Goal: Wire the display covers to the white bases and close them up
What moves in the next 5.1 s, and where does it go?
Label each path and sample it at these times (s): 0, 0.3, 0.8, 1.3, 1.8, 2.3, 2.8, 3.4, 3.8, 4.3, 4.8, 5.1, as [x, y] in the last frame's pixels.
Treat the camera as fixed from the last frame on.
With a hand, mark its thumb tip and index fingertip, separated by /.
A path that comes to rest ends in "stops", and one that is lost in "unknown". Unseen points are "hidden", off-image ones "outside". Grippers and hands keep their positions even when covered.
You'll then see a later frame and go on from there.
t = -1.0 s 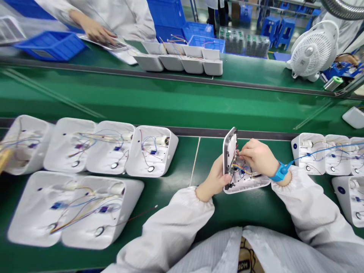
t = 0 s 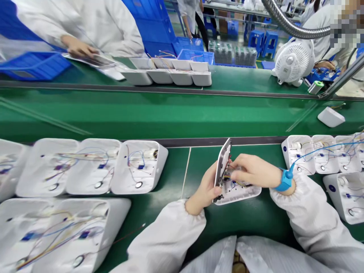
white display cover: [223, 167] [225, 167] [227, 168] [239, 180] [245, 180] [236, 169] [230, 185] [242, 183] [247, 179] [250, 196] [248, 195] [255, 199]
white wired base: [239, 188] [239, 188] [241, 188] [252, 187] [251, 184] [246, 177] [231, 190] [243, 188] [247, 186] [250, 200] [250, 200] [257, 203]
left hand: [218, 191]/[228, 161] [223, 196]/[228, 155] [226, 198]/[229, 157] [237, 201]/[236, 165] [243, 211]/[243, 164] [242, 188]/[224, 160] [225, 149]/[220, 138] [230, 160]/[227, 152] [253, 183]/[241, 152] [246, 216]/[253, 176] [255, 221]/[252, 176] [249, 216]/[250, 179]
right hand: [228, 176]/[232, 173] [234, 177]/[231, 178] [236, 174]/[236, 176] [239, 166]/[238, 165] [241, 143]/[235, 145] [244, 172]/[246, 155] [241, 187]/[239, 160] [243, 158]/[243, 159] [258, 161]/[260, 159] [242, 220]/[229, 185] [242, 218]/[228, 188] [232, 203]/[222, 172]

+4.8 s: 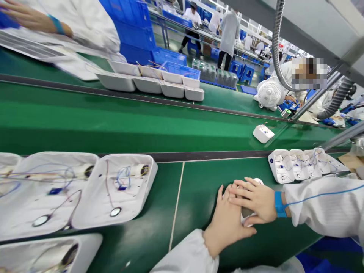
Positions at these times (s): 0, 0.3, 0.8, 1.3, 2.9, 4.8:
white display cover: [248, 206] [261, 214] [266, 218] [267, 212] hidden [186, 126]
white wired base: [248, 212] [261, 219] [266, 224] [266, 218] hidden [185, 134]
white wired base: [263, 133] [263, 133] [263, 133] [263, 133] [263, 133] [266, 167]
left hand: [255, 233]/[249, 188] [249, 230]/[246, 191] [252, 229]/[248, 189] [251, 227]/[246, 189] [236, 191]/[238, 193] [242, 209]/[239, 207]
right hand: [245, 230]/[229, 201] [236, 216]/[224, 185] [233, 204]/[224, 175] [232, 192]/[226, 170] unknown

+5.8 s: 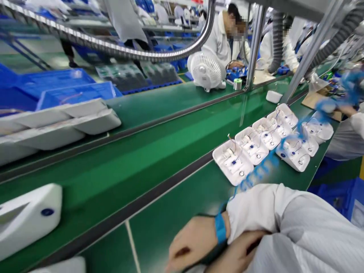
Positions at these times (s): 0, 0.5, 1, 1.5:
right hand: outside/[173, 267] [251, 191]/[253, 185] [246, 174]/[242, 173] [239, 165]/[241, 167]

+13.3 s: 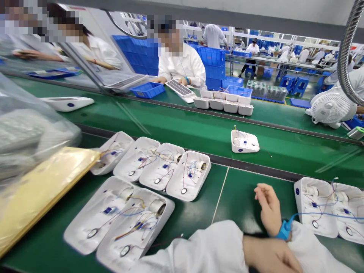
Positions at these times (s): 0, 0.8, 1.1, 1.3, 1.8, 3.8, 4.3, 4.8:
white wired base: [245, 142] [234, 140] [262, 173] [259, 196] [279, 198] [283, 199] stops
left hand: outside [241, 147]/[242, 150] [252, 168]/[244, 175] [249, 191]/[242, 194] [271, 203]/[269, 194] [269, 200]/[268, 186] [266, 200]/[266, 179] [267, 198]/[267, 180]
right hand: [260, 191]/[257, 186] [241, 209]/[238, 210] [238, 235]/[231, 235] [235, 249]/[226, 254] outside unknown

